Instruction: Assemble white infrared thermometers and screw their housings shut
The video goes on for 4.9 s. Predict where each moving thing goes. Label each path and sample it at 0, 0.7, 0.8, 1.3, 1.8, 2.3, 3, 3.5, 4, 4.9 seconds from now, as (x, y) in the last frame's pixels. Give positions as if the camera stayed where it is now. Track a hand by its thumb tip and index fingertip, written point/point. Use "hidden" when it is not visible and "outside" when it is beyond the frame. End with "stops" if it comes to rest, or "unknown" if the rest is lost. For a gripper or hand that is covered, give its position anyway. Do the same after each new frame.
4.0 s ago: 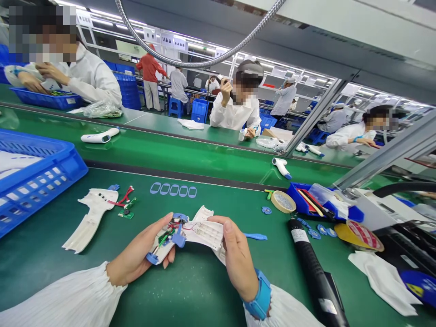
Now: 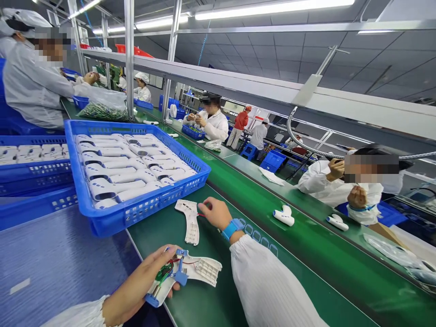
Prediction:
white thermometer body with circuit board: (178, 270) (240, 267) (253, 264) (277, 263) (271, 262) (282, 281) (291, 297) (294, 307) (305, 315) (244, 313)
white thermometer cover half: hidden (294, 319) (297, 321) outside outside (284, 322) (283, 312) (280, 311) (294, 323) (237, 313)
left hand: (180, 244)/(184, 247) (242, 243)/(241, 244) (256, 243)/(252, 245) (279, 244)/(274, 241) (272, 246)/(268, 245) (278, 253)/(285, 264) (305, 316)/(298, 291) (293, 324)/(293, 265) (296, 322)/(309, 305) (223, 293)/(252, 274)
right hand: (198, 206)/(203, 205) outside/(303, 324) outside/(309, 324) outside outside outside outside outside/(330, 325) outside/(316, 310) (243, 289)/(233, 300)

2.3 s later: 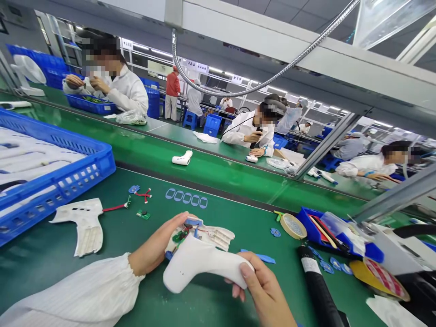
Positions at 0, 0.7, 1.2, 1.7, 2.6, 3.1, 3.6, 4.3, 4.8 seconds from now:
white thermometer body with circuit board: (195, 233) (203, 242) (203, 250) (204, 255) (140, 301) (45, 290) (108, 259) (186, 270) (192, 267)
white thermometer cover half: (203, 263) (203, 253) (199, 256) (205, 263) (139, 306) (42, 296) (107, 262) (185, 276) (190, 273)
blue battery cap: (134, 189) (134, 189) (134, 189) (134, 189) (134, 189) (143, 194) (156, 203) (206, 268) (210, 267)
left hand: (188, 212)/(200, 216) (205, 254)/(207, 233) (202, 265)/(203, 214) (197, 266)/(208, 244) (125, 291)/(159, 248) (44, 297)/(79, 289) (121, 261)/(130, 247) (197, 292)/(204, 272) (204, 286)/(210, 264)
right hand: (242, 262)/(230, 267) (234, 254)/(226, 256) (224, 260)/(232, 242) (217, 263)/(215, 243) (110, 293)/(128, 296) (118, 193)/(122, 189) (152, 200)/(151, 197) (211, 269)/(206, 261) (213, 270)/(206, 258)

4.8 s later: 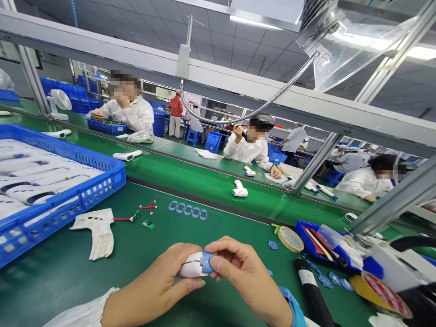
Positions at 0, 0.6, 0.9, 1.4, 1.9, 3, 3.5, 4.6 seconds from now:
white thermometer body with circuit board: (192, 264) (198, 263) (205, 256) (210, 261) (197, 269) (184, 263) (199, 255) (202, 241)
white thermometer cover half: (191, 270) (196, 267) (206, 261) (209, 267) (193, 268) (182, 265) (196, 260) (200, 243)
blue battery cap: (207, 263) (212, 261) (226, 254) (246, 243) outside hidden hidden hidden
left hand: (202, 280)/(208, 263) (207, 267)/(205, 270) (201, 269)/(202, 251) (212, 262)/(213, 251) (198, 220)/(198, 241) (202, 217)/(188, 240) (200, 217)/(196, 236) (199, 279)/(228, 251)
right hand: (209, 259)/(204, 252) (207, 264)/(199, 251) (234, 243)/(230, 229) (218, 250)/(215, 238) (162, 315)/(168, 322) (187, 282)/(188, 250) (190, 266)/(189, 257) (202, 265)/(199, 242)

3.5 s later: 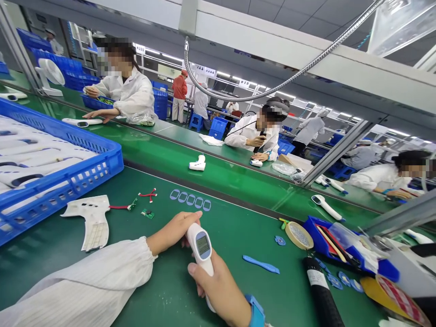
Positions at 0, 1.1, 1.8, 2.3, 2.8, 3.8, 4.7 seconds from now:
white thermometer body with circuit board: (202, 252) (206, 238) (194, 254) (205, 258) (206, 259) (214, 278) (209, 293)
white thermometer cover half: (199, 256) (203, 239) (192, 256) (204, 260) (204, 260) (213, 282) (208, 297)
blue battery cap: hidden hidden (236, 294) (248, 310) (249, 309) (214, 219) (222, 227)
small green piece: (284, 222) (284, 222) (284, 222) (284, 222) (284, 222) (259, 200) (236, 227)
left hand: (204, 211)/(199, 229) (202, 279)/(236, 252) (230, 300)/(235, 287) (240, 314)/(242, 281) (236, 309)/(238, 290) (223, 220)/(220, 220) (219, 224)/(225, 235)
right hand: (192, 264)/(191, 252) (206, 264)/(203, 238) (337, 283)/(321, 269) (356, 306)/(321, 278) (356, 318)/(318, 293) (261, 196)/(259, 194) (229, 233)/(227, 223)

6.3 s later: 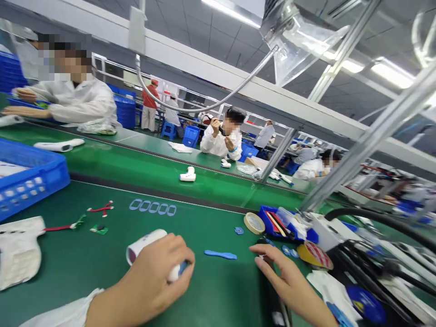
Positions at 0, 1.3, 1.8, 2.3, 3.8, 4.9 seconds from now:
white thermometer body with circuit board: (151, 250) hidden hidden (183, 299) hidden hidden
white thermometer cover half: (149, 253) hidden hidden (182, 302) hidden hidden
blue battery cap: (183, 268) hidden hidden (201, 304) hidden hidden
black electric screwdriver: (275, 291) (284, 215) (285, 215) (275, 225) (243, 238) hidden
right hand: (259, 260)/(248, 251) (283, 201)/(282, 203) (279, 200)/(285, 205) (278, 213)/(273, 213) (253, 232)/(246, 221) (268, 173)/(255, 180)

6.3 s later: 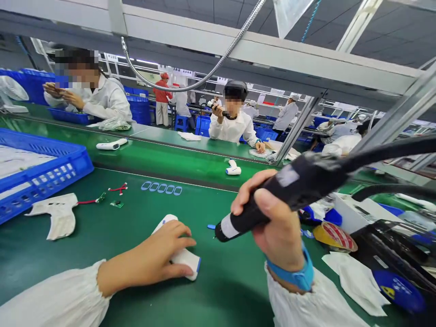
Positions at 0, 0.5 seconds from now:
black electric screwdriver: (276, 195) (223, 216)
left hand: (193, 273)/(200, 246) (189, 282)/(196, 253)
right hand: (258, 193)/(258, 188) (208, 210)/(214, 205)

